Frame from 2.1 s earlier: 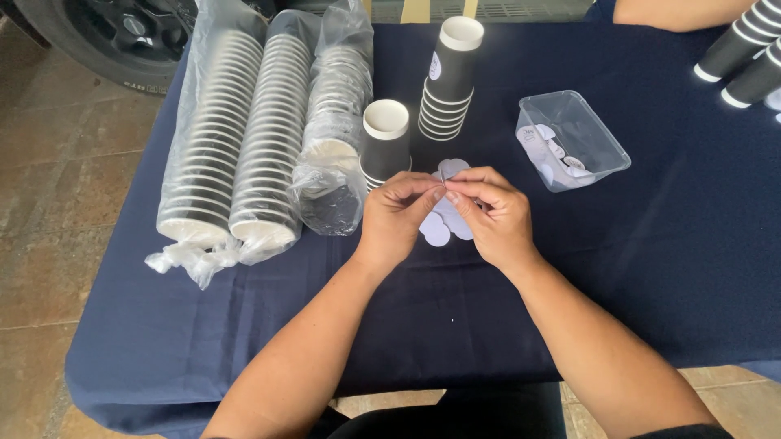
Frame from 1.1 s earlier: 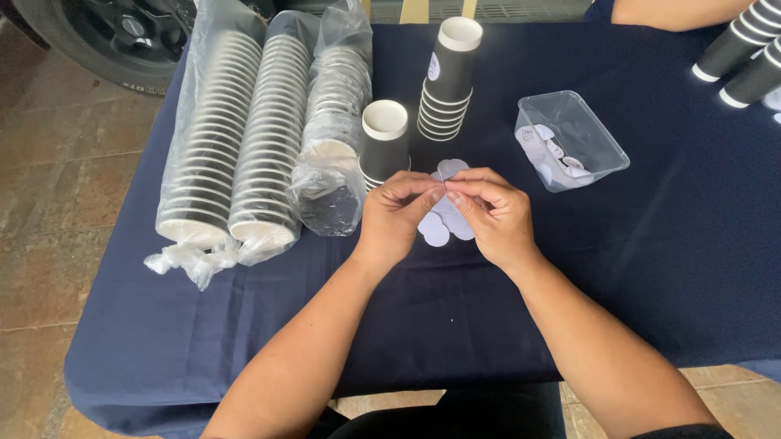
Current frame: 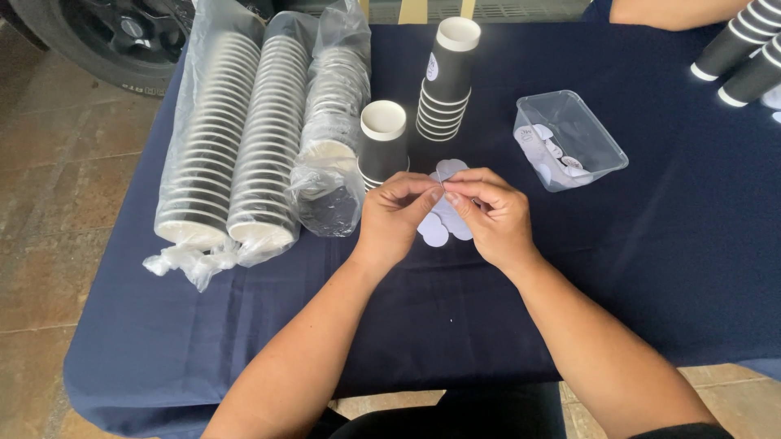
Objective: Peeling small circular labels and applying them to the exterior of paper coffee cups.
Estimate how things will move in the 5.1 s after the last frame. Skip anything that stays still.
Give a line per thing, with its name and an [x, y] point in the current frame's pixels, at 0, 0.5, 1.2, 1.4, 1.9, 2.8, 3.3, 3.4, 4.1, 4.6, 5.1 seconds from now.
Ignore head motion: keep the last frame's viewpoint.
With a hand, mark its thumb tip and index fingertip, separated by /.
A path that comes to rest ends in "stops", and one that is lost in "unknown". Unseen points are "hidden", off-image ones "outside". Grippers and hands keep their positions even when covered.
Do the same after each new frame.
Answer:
short stack of black paper cups: [383, 150] [383, 150] [383, 150] [383, 150] [383, 150] [383, 150] [383, 150] [383, 150] [472, 132] [469, 169] [487, 162]
round white logo sticker: [443, 182] [441, 182] [443, 183] [443, 183] [445, 183] [450, 199] [469, 201] [466, 169] [507, 130] [513, 129] [527, 125]
left hand: [444, 192]/[443, 186] [441, 191]/[441, 184] [442, 196]/[443, 191] [445, 196]/[444, 192] [449, 196]/[443, 192] [456, 208]/[430, 179] [445, 196]/[427, 164] [428, 159]/[414, 145] [420, 162]/[391, 102] [431, 215]/[436, 155] [442, 168]/[432, 149]
right hand: [447, 193]/[444, 185] [445, 191]/[442, 183] [450, 193]/[448, 190] [451, 193]/[449, 192] [450, 194]/[448, 194] [460, 202]/[444, 201] [481, 195]/[476, 195] [490, 177]/[480, 168] [504, 157]/[500, 133] [484, 167]/[510, 135] [476, 173]/[526, 134]

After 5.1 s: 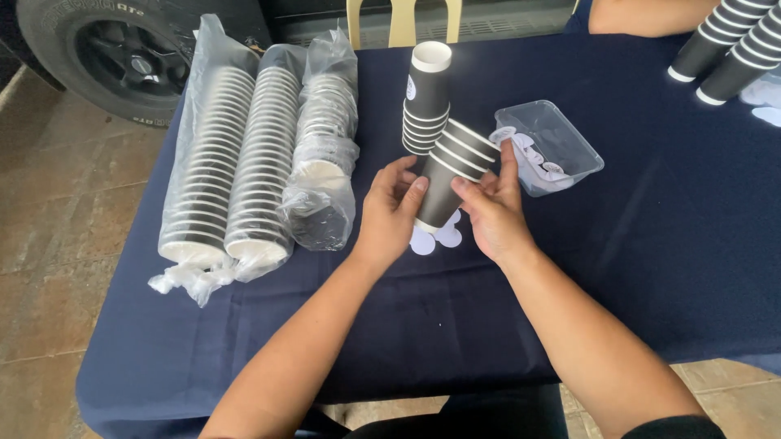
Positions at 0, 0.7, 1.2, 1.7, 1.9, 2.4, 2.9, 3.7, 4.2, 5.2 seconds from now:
short stack of black paper cups: [451, 171] [395, 173] [395, 171] [399, 172] [399, 173] [404, 172] [417, 179] [484, 159] [498, 160] [402, 194]
black paper cup: hidden hidden hidden hidden hidden hidden hidden [432, 208] [395, 153] [367, 144]
round white logo sticker: [502, 134] [454, 174] [418, 195] [410, 196] [410, 195] [413, 198] [411, 205] [434, 224] [409, 203] [359, 162]
left hand: [422, 179]/[413, 162] [404, 176]/[413, 177] [391, 168]/[419, 174] [391, 170]/[419, 177] [396, 171]/[420, 177] [426, 186]/[419, 182] [441, 213]/[421, 186] [445, 214]/[419, 195] [379, 159]/[383, 123] [420, 218]/[376, 185]
right hand: [456, 182]/[504, 143] [473, 175]/[470, 169] [438, 194]/[434, 193] [428, 194]/[424, 191] [428, 193]/[425, 189] [424, 199]/[428, 193] [430, 195]/[439, 167] [503, 153]/[491, 137] [513, 145]/[510, 138] [517, 136]/[514, 123]

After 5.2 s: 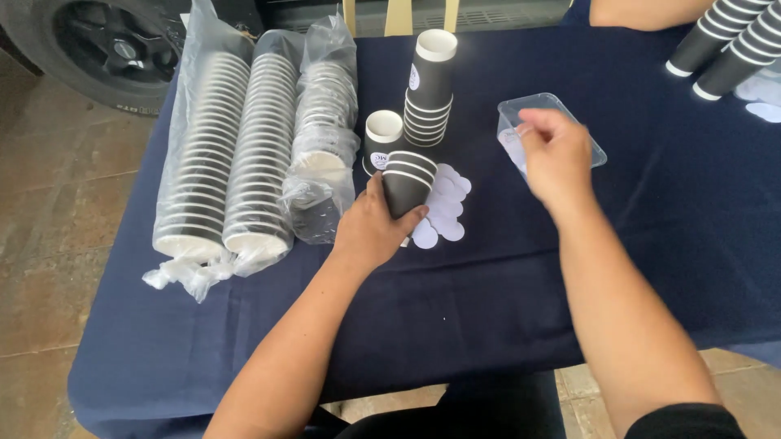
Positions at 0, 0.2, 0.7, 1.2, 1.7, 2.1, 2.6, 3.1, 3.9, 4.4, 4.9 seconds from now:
short stack of black paper cups: [406, 185] [405, 186] [396, 172] [402, 167] stops
round white logo sticker: hidden hidden [517, 127] [514, 113] [421, 182] [426, 192] [421, 186] stops
left hand: [424, 209]/[378, 175] [415, 209]/[376, 167] [391, 211]/[390, 164] [407, 185]/[408, 174] [405, 180]/[414, 180] [417, 187]/[405, 180] [419, 191]/[422, 185] stops
right hand: [521, 128]/[519, 114] [524, 130]/[518, 118] [520, 134]/[522, 128] [527, 115]/[523, 107] [429, 187]/[430, 182] [430, 196]/[431, 189] [425, 196]/[422, 189] stops

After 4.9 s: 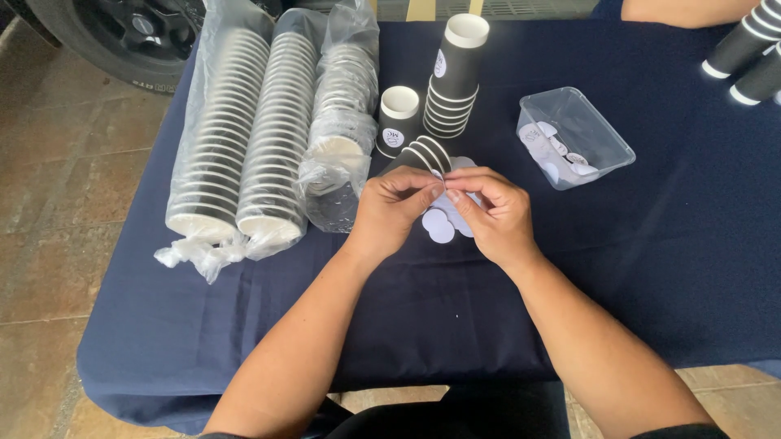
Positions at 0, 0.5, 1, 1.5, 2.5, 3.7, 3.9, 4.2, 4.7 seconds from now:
short stack of black paper cups: [419, 156] [419, 156] [419, 156] [419, 156] [419, 156] [443, 173] [441, 169] [442, 170] [435, 154]
round white logo sticker: [442, 179] [442, 181] [443, 181] [444, 181] [482, 174] [529, 99] [525, 101] [502, 121] [531, 112]
left hand: [444, 189]/[444, 183] [444, 188]/[444, 180] [444, 187]/[442, 181] [446, 185]/[442, 181] [458, 206]/[436, 177] [428, 172]/[448, 178] [436, 179]/[440, 167] [435, 179]/[430, 161] [450, 180]/[419, 154]
right hand: [448, 190]/[446, 185] [447, 190]/[445, 185] [449, 190]/[446, 185] [448, 192]/[447, 186] [485, 173]/[472, 165] [472, 178]/[524, 116] [471, 179]/[524, 118] [470, 179]/[501, 127] [445, 192]/[525, 130]

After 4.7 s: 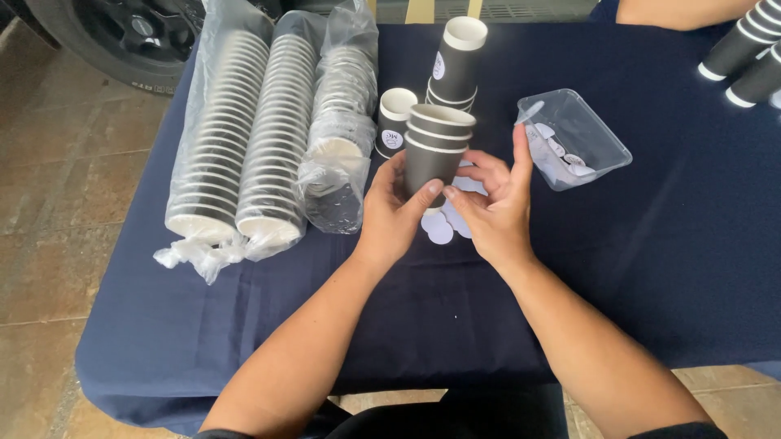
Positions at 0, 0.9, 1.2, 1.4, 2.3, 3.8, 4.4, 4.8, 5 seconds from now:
short stack of black paper cups: [434, 154] [426, 160] [428, 161] [429, 162] [432, 165] [501, 165] [441, 152] [393, 168] [395, 169]
black paper cup: hidden hidden hidden hidden hidden [406, 94] [403, 112] stops
round white logo sticker: [530, 112] [440, 182] [439, 184] [439, 183] [436, 187] [408, 115] [409, 131] stops
left hand: [449, 179]/[418, 154] [416, 168]/[430, 162] [417, 169]/[430, 162] [417, 171]/[431, 164] [436, 174]/[433, 170] [424, 95]/[397, 57] [452, 179]/[418, 128] [402, 194]/[367, 155] [403, 197]/[368, 151]
right hand: [445, 191]/[524, 130] [457, 183]/[452, 186] [454, 184]/[451, 187] [454, 182]/[452, 185] [449, 187]/[467, 176] [521, 151]/[519, 136] [523, 141]/[525, 120] [548, 128]/[546, 114] [532, 139]/[531, 124]

